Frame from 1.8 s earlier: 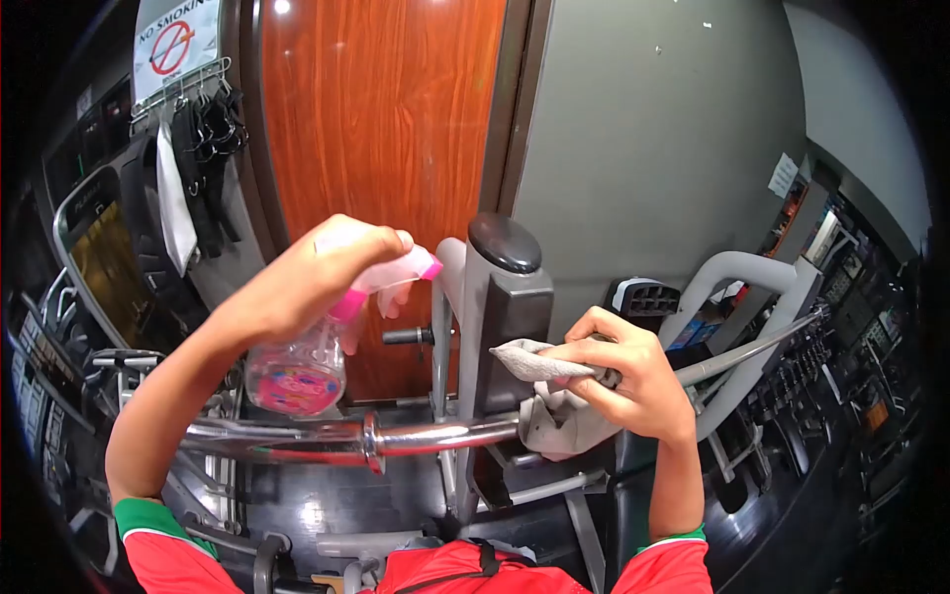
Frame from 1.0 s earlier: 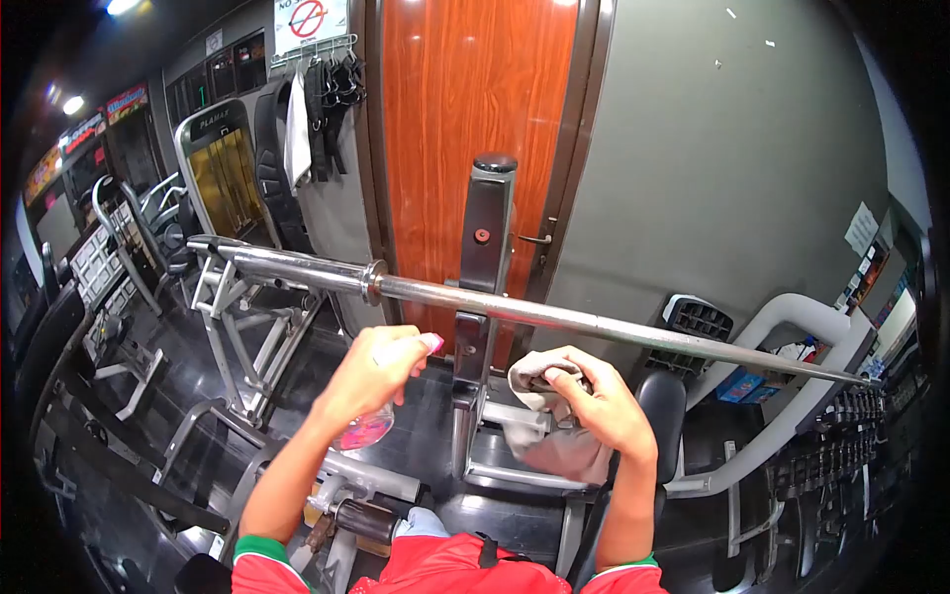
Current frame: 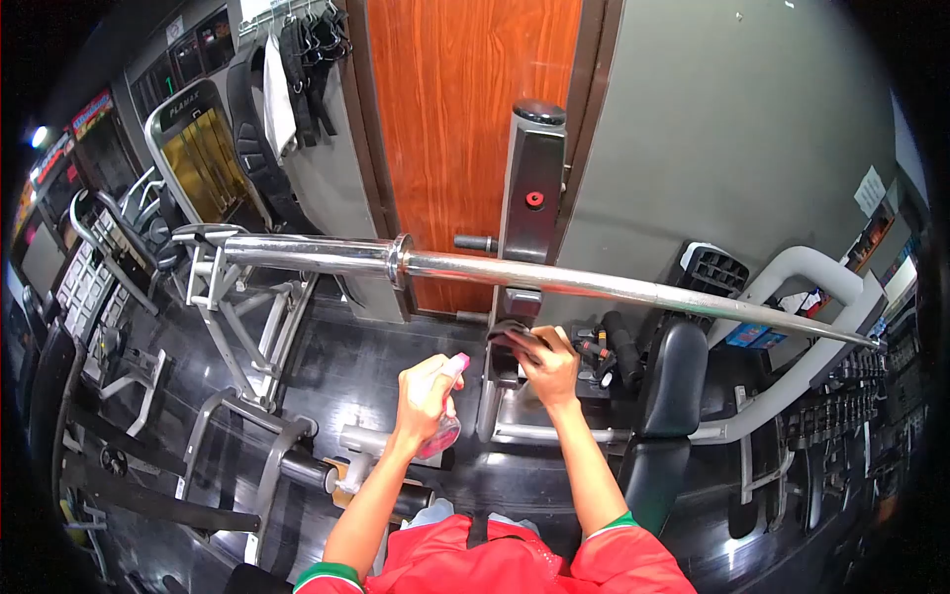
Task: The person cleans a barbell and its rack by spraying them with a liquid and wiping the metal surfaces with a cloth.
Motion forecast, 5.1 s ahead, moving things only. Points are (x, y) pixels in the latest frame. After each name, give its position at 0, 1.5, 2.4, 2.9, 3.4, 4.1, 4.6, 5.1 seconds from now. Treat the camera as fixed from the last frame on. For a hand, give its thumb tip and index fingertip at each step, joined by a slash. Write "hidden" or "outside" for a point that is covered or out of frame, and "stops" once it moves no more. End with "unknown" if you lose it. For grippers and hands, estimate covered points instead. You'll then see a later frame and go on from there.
pink spray bottle: (444, 422) (450, 415) (451, 375) (396, 376) (394, 393) (404, 403) stops
gray cleaning cloth: (514, 340) (543, 424) (506, 429) (447, 358) (463, 349) (456, 337) (449, 352) (469, 373)
left hand: (457, 366)/(464, 380) (456, 365)/(471, 377) (451, 319)/(475, 330) (392, 332)/(412, 347) (391, 350)/(412, 362) (404, 360)/(419, 375) stops
right hand: (516, 350)/(513, 334) (521, 378)/(513, 370) (507, 394)/(522, 362) (493, 322)/(477, 325) (514, 314)/(496, 309) (491, 309)/(481, 304) (501, 334)/(491, 327) (498, 354)/(485, 350)

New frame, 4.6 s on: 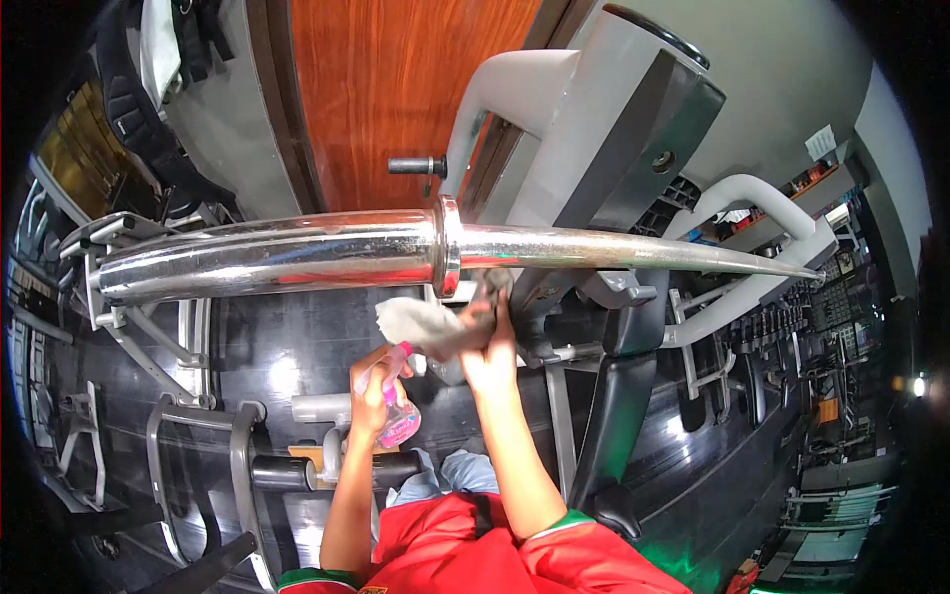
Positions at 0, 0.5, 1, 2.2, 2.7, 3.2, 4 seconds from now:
pink spray bottle: (396, 410) (403, 407) (407, 416) (382, 423) (390, 422) (410, 422) (449, 451)
gray cleaning cloth: (441, 324) (476, 348) (430, 350) (448, 311) (423, 368) (476, 370) (531, 351)
left hand: (384, 357)/(406, 363) (393, 355)/(411, 362) (396, 360)/(413, 372) (362, 376)/(385, 378) (376, 377)/(395, 384) (398, 376)/(417, 383) (432, 407)/(449, 413)
right hand: (504, 292)/(488, 283) (507, 318)/(490, 316) (495, 335)/(486, 328) (469, 283)/(465, 278) (481, 336)/(472, 330) (493, 345)/(482, 343) (491, 357)/(500, 351)

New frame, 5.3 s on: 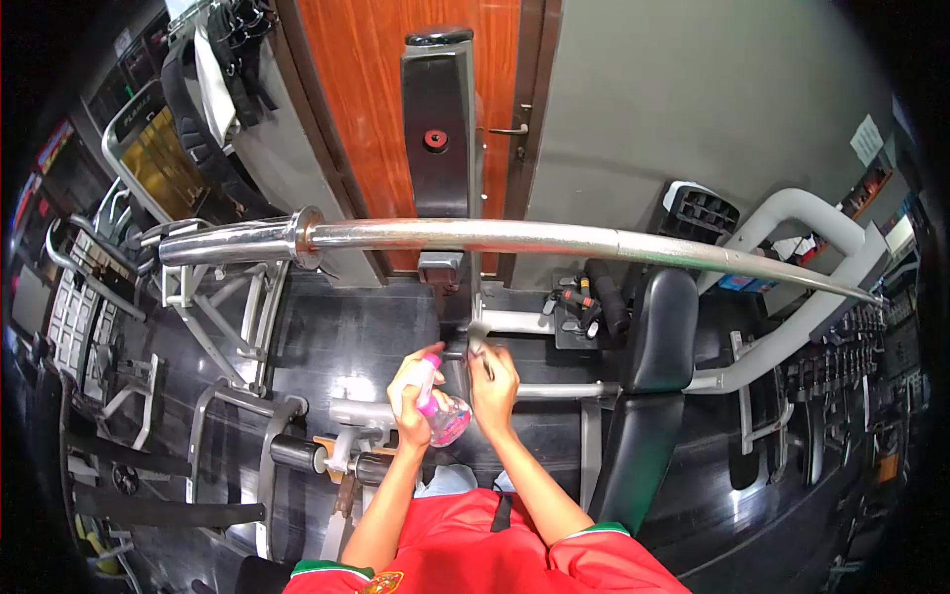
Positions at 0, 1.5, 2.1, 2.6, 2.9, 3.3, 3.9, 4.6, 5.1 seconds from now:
pink spray bottle: (442, 410) (486, 407) (491, 402) (496, 394) (499, 393) (492, 391) (491, 416) (484, 432) (481, 435)
gray cleaning cloth: (478, 336) (453, 274) (471, 281) (478, 291) (478, 288) (470, 293) (473, 320) (467, 335) (470, 343)
left hand: (411, 376)/(436, 358) (416, 418)/(443, 376) (449, 388)/(463, 372) (470, 372)/(477, 364) (471, 369)/(478, 364) (465, 373)/(477, 368) (468, 398)/(479, 394) (456, 411)/(471, 409) (453, 413)/(469, 412)
right hand: (473, 357)/(475, 349) (454, 301)/(457, 275) (469, 293)/(469, 281) (477, 280)/(473, 276) (478, 278)/(475, 272) (471, 308)/(465, 308) (473, 329)/(467, 327) (471, 346)/(468, 338) (467, 362)/(465, 354)

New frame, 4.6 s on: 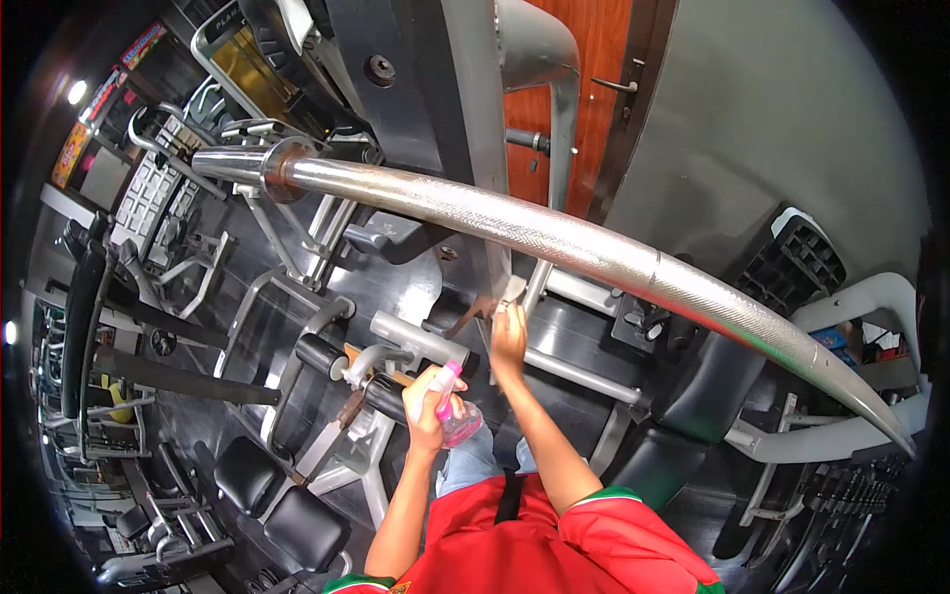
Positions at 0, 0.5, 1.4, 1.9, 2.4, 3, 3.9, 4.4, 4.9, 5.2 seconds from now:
pink spray bottle: (457, 414) (455, 415) (452, 417) (454, 417) (458, 420) (443, 427) (396, 407) (374, 388) (335, 339) (326, 322)
gray cleaning cloth: (502, 297) (501, 307) (501, 305) (518, 303) (494, 337) (512, 376) (598, 414) (467, 299) (482, 292) (517, 306)
left hand: (435, 382)/(457, 384) (434, 382)/(456, 386) (433, 381)/(453, 385) (436, 382)/(455, 387) (442, 386)/(460, 391) (432, 391)/(444, 388) (398, 284)/(419, 304) (317, 313)/(395, 286) (304, 257)/(382, 270) (277, 255)/(375, 255)
right hand: (500, 311)/(503, 301) (488, 327)/(492, 318) (513, 304)/(507, 309) (509, 316)/(503, 318) (496, 337)/(498, 332) (506, 367)/(503, 338) (599, 295)/(611, 243) (424, 196)/(416, 162) (520, 229)/(528, 183) (502, 195)/(529, 163)

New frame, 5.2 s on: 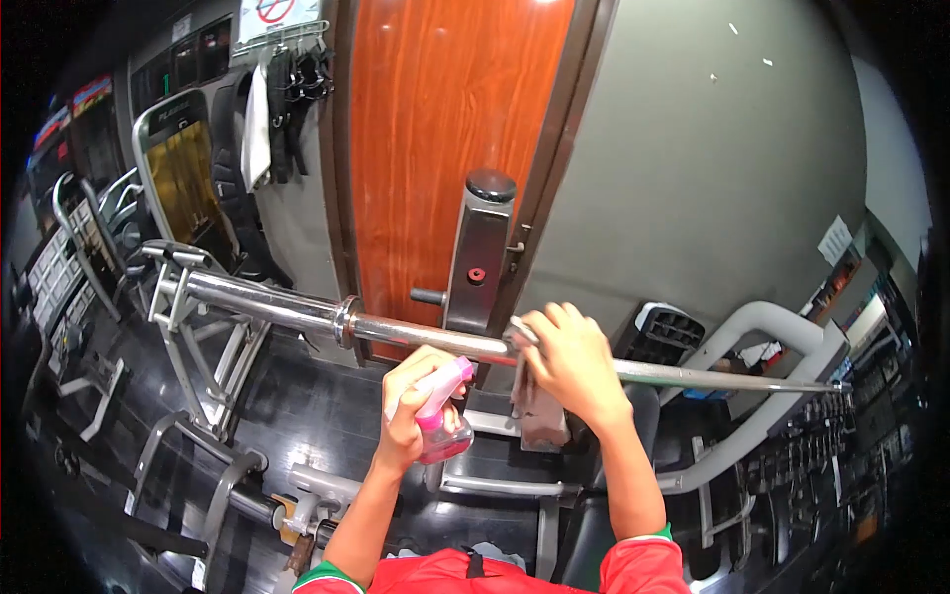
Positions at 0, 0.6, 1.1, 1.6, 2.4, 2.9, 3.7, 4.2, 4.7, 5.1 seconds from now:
pink spray bottle: (445, 423) (453, 423) (448, 417) (446, 416) (442, 417) (447, 418) (451, 424) (476, 430) (542, 428) (529, 413)
gray cleaning cloth: (534, 398) (523, 396) (521, 391) (519, 409) (518, 414) (543, 426) (532, 431) (562, 448) (582, 436) (583, 432)
left hand: (421, 381)/(462, 381) (439, 373)/(480, 381) (435, 375)/(478, 389) (434, 378)/(474, 394) (431, 377)/(473, 392) (432, 379)/(473, 390) (435, 381)/(475, 389) (493, 415)/(510, 403) (578, 388)/(575, 388) (559, 377)/(559, 380)
right hand: (519, 343)/(528, 326) (518, 353)/(530, 336) (541, 342)/(560, 340) (544, 390)/(557, 379) (551, 386)/(540, 385) (606, 401)/(609, 388) (539, 368)/(550, 346) (601, 377)/(608, 351) (621, 383)/(629, 355) (618, 400)/(634, 370)

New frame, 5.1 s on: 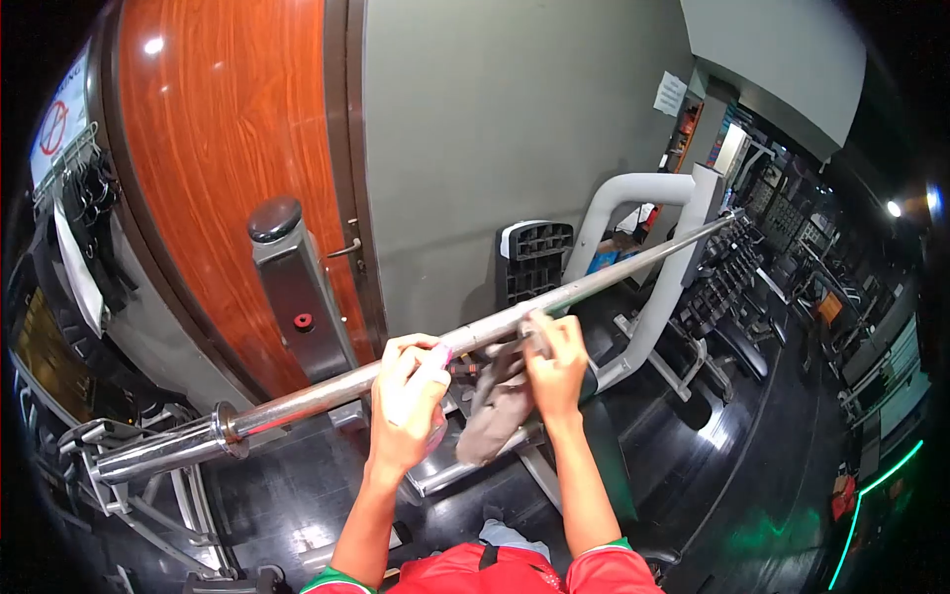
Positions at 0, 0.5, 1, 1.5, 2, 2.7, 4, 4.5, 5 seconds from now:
pink spray bottle: (435, 420) (426, 429) (425, 439) (424, 440) (426, 435) (424, 432) (463, 419) (526, 350) (530, 373)
gray cleaning cloth: (502, 398) (497, 407) (461, 405) (479, 410) (470, 391) (525, 403) (539, 380) (600, 324) (519, 306)
left hand: (441, 372)/(445, 372) (432, 388)/(443, 374) (429, 399)/(442, 365) (427, 405)/(444, 370) (429, 406)/(444, 371) (432, 411)/(441, 360) (470, 398)/(468, 376) (542, 335)/(528, 340) (521, 326)/(514, 311)
right hand: (518, 350)/(516, 315) (538, 348)/(541, 327) (477, 360)/(457, 359) (488, 373)/(473, 370) (446, 346)/(448, 326) (537, 324)/(531, 291) (552, 334)/(551, 306) (608, 306)/(599, 286) (544, 334)/(524, 310)

